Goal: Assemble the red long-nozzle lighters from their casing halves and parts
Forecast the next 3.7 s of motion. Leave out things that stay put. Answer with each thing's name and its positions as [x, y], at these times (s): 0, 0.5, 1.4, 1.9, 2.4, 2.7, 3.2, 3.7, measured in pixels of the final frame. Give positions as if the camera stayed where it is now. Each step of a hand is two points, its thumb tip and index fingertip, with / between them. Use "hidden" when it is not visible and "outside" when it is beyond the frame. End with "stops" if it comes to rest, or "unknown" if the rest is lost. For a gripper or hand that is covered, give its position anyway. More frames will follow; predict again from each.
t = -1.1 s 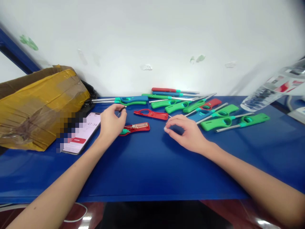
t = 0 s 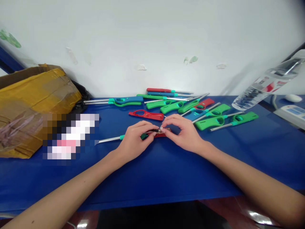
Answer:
right hand: [163, 129]/[162, 130] [163, 130]/[161, 130] [164, 129]/[163, 128] [162, 130]/[162, 129] [162, 130]/[162, 130] [162, 131]/[161, 131] [163, 132]/[161, 132] [163, 134]/[160, 135]

